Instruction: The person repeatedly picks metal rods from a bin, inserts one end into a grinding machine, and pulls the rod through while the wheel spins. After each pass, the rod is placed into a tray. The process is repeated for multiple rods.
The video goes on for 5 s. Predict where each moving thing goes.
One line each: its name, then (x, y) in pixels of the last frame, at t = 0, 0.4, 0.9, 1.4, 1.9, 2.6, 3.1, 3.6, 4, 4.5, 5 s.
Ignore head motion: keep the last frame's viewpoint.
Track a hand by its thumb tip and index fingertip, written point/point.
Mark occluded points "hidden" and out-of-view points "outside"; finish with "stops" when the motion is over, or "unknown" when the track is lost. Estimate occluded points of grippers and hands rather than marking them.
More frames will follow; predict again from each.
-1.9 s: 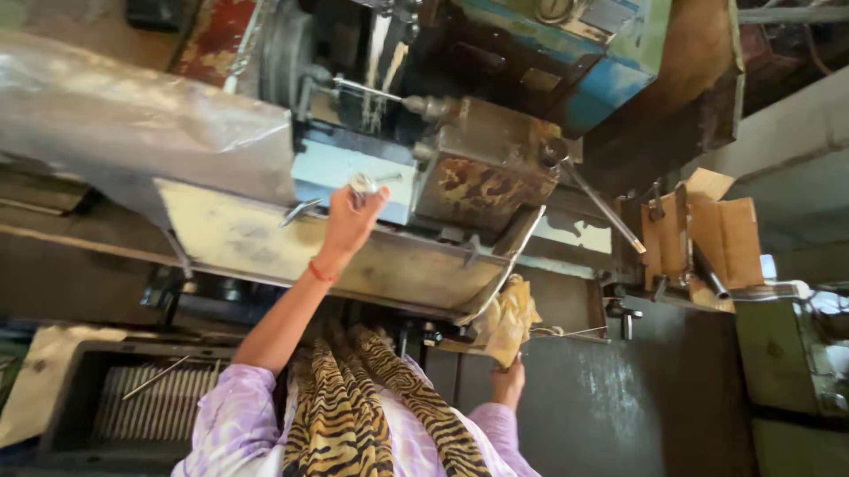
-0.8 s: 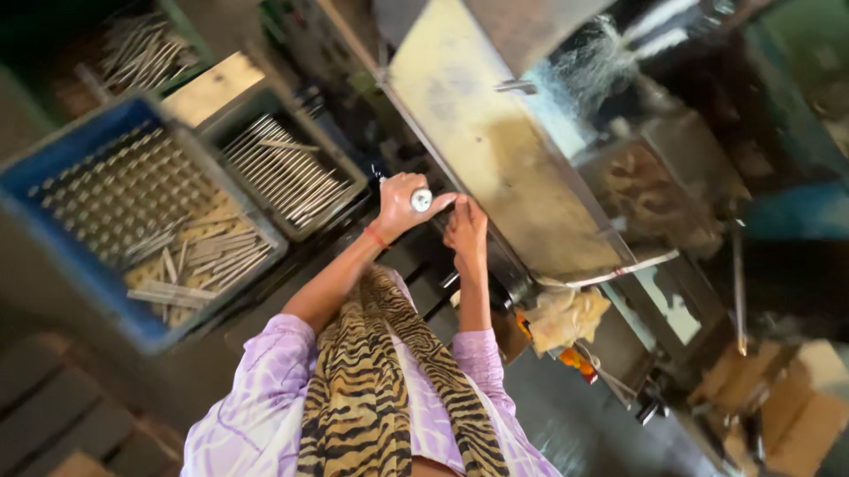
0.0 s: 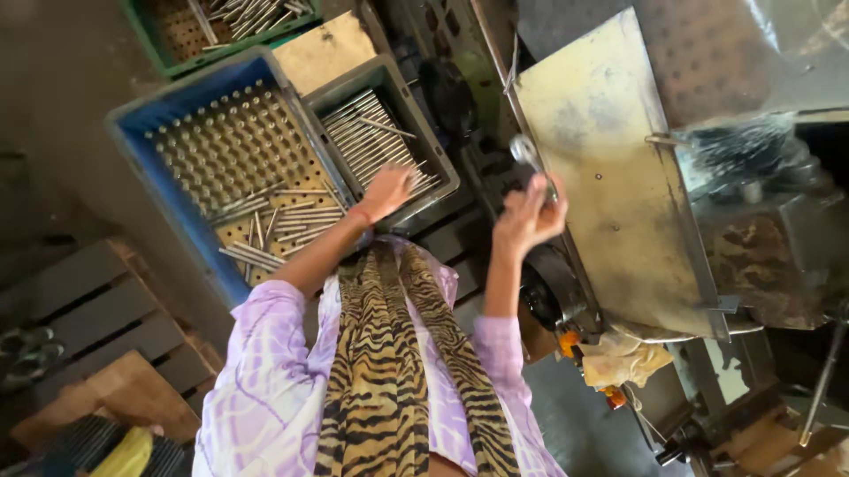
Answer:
ring-shaped metal driving clamp: (524, 150) (531, 272) (504, 253) (505, 273) (491, 270) (489, 265) (489, 263) (485, 267) (480, 261) (480, 266) (469, 283)
left hand: (416, 178)/(415, 176) (387, 135)/(390, 130) (415, 166)/(417, 161) (433, 189)/(428, 182) (416, 202)/(431, 189) (389, 172)/(391, 158) (394, 192)/(398, 141) (362, 129)/(364, 134) (369, 153)/(375, 141) (398, 135)/(408, 123) (407, 117)/(402, 94)
right hand: (537, 182)/(543, 179) (540, 289)/(543, 289) (509, 275)/(515, 272) (509, 293)/(515, 291) (494, 290)/(500, 289) (491, 285)/(499, 284) (490, 283)/(499, 281) (487, 286)/(494, 283) (482, 281)/(490, 279) (481, 286)/(488, 283) (468, 299)/(476, 297)

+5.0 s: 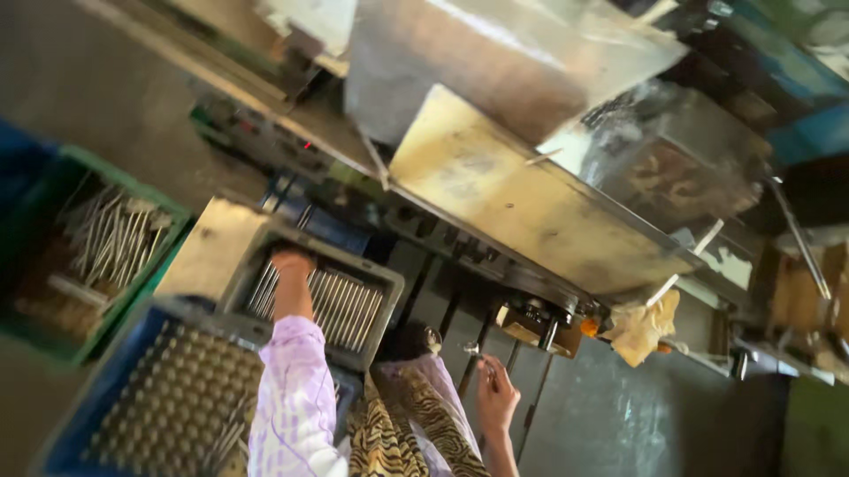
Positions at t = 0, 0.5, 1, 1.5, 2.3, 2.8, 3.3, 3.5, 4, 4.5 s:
ring-shaped metal driving clamp: (472, 348) (472, 343) (484, 334) (500, 326) (500, 344) (488, 337) (496, 322) (506, 324) (487, 314) (501, 313)
steel rod: hidden hidden hidden hidden hidden hidden (378, 283) (375, 281) (355, 279) (334, 276)
left hand: (320, 244)/(303, 227) (358, 273)/(342, 254) (363, 271)/(347, 255) (355, 276)/(345, 258) (346, 262)/(330, 245) (351, 270)/(343, 257) (381, 273)/(368, 260) (380, 262)/(368, 256) (381, 269)/(382, 274) (340, 273)/(338, 271)
right hand: (482, 365)/(487, 357) (480, 359)/(486, 351) (492, 350)/(498, 341) (513, 344)/(517, 337) (510, 360)/(516, 353) (499, 353)/(504, 346) (507, 341)/(513, 333) (519, 341)/(523, 335) (504, 330)/(509, 321) (516, 329)/(520, 322)

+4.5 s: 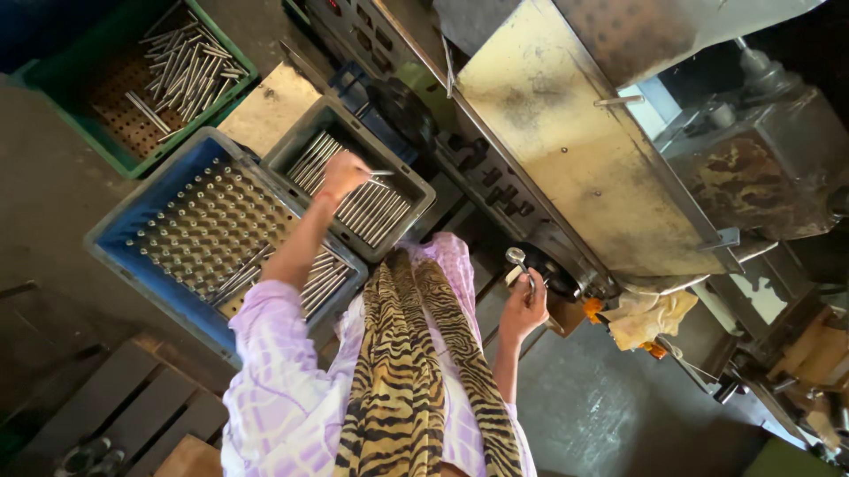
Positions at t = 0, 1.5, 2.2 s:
ring-shaped metal driving clamp: (516, 257) (498, 238) (506, 230)
steel rod: (373, 172) (316, 158) (316, 158)
left hand: (379, 172)/(378, 169) (313, 237)/(311, 226) (362, 243)/(361, 244)
right hand: (524, 276)/(530, 271) (508, 255)/(514, 249) (517, 249)/(525, 242)

